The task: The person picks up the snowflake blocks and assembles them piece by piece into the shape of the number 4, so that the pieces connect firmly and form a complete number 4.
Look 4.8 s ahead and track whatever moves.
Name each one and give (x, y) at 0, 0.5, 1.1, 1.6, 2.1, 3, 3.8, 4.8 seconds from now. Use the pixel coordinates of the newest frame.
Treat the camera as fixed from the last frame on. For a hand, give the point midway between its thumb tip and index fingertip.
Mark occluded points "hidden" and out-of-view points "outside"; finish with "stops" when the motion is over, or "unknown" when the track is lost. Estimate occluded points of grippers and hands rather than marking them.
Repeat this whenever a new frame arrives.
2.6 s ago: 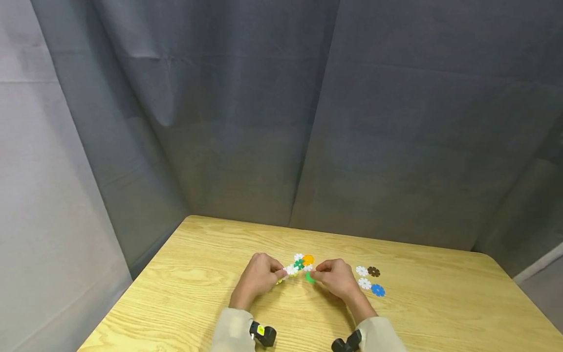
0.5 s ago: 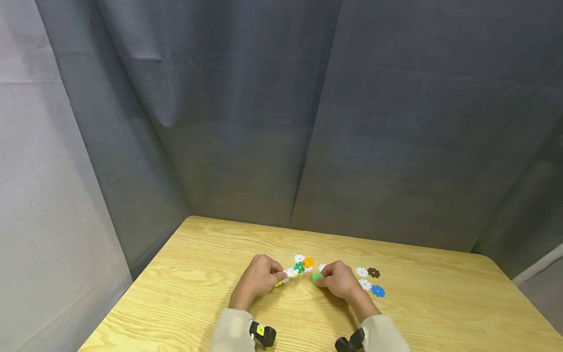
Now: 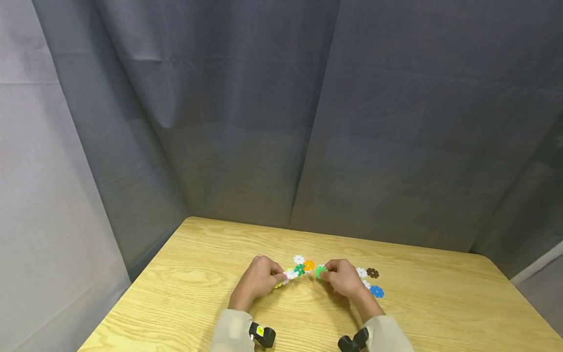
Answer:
orange snowflake block: (309, 266) (310, 268) (311, 270) (312, 270) (312, 272) (312, 272) (311, 269) (321, 264)
light green snowflake block: (321, 272) (322, 267) (321, 262) (320, 263) (320, 264) (320, 265) (318, 262) (328, 257)
right hand: (329, 272) (329, 266) (328, 262) (327, 263) (326, 265) (327, 267) (325, 264) (336, 260)

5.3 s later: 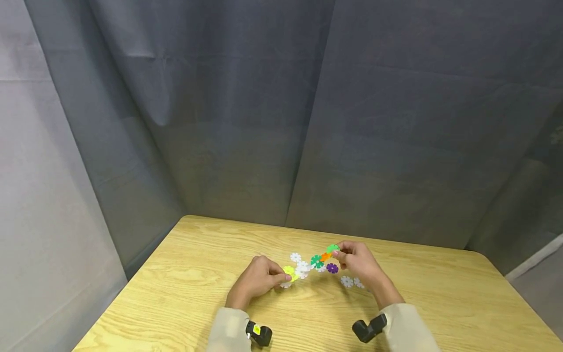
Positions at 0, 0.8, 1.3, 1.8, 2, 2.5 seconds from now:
orange snowflake block: (325, 257) (328, 257) (324, 256) (320, 251) (319, 249) (315, 245)
light green snowflake block: (333, 249) (334, 249) (330, 247) (326, 242) (325, 241) (320, 237)
left hand: (297, 277) (297, 288) (299, 290) (297, 286) (296, 285) (293, 283)

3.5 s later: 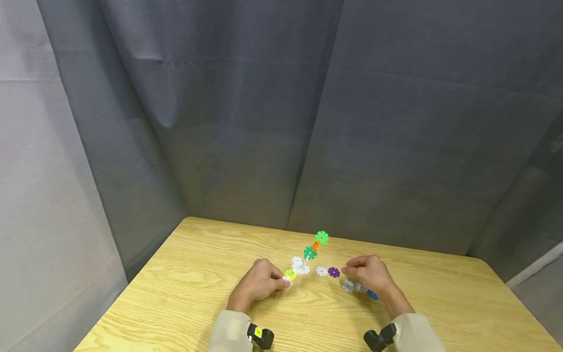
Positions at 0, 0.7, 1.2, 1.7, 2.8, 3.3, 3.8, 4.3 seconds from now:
white snowflake block: (348, 286) (348, 286) (347, 284) (348, 283) (346, 278) (337, 277) (328, 279) (316, 280)
right hand: (350, 265) (353, 275) (354, 281) (355, 283) (356, 279) (349, 278) (341, 279) (326, 283)

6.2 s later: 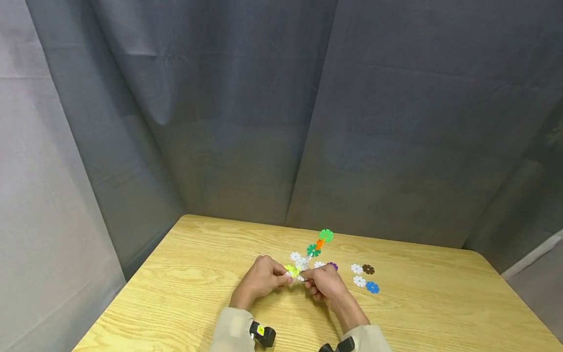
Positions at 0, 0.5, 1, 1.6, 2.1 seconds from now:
orange snowflake block: (320, 244) (321, 245) (320, 245) (319, 244) (311, 238)
light green snowflake block: (326, 236) (327, 236) (326, 236) (325, 235) (316, 229)

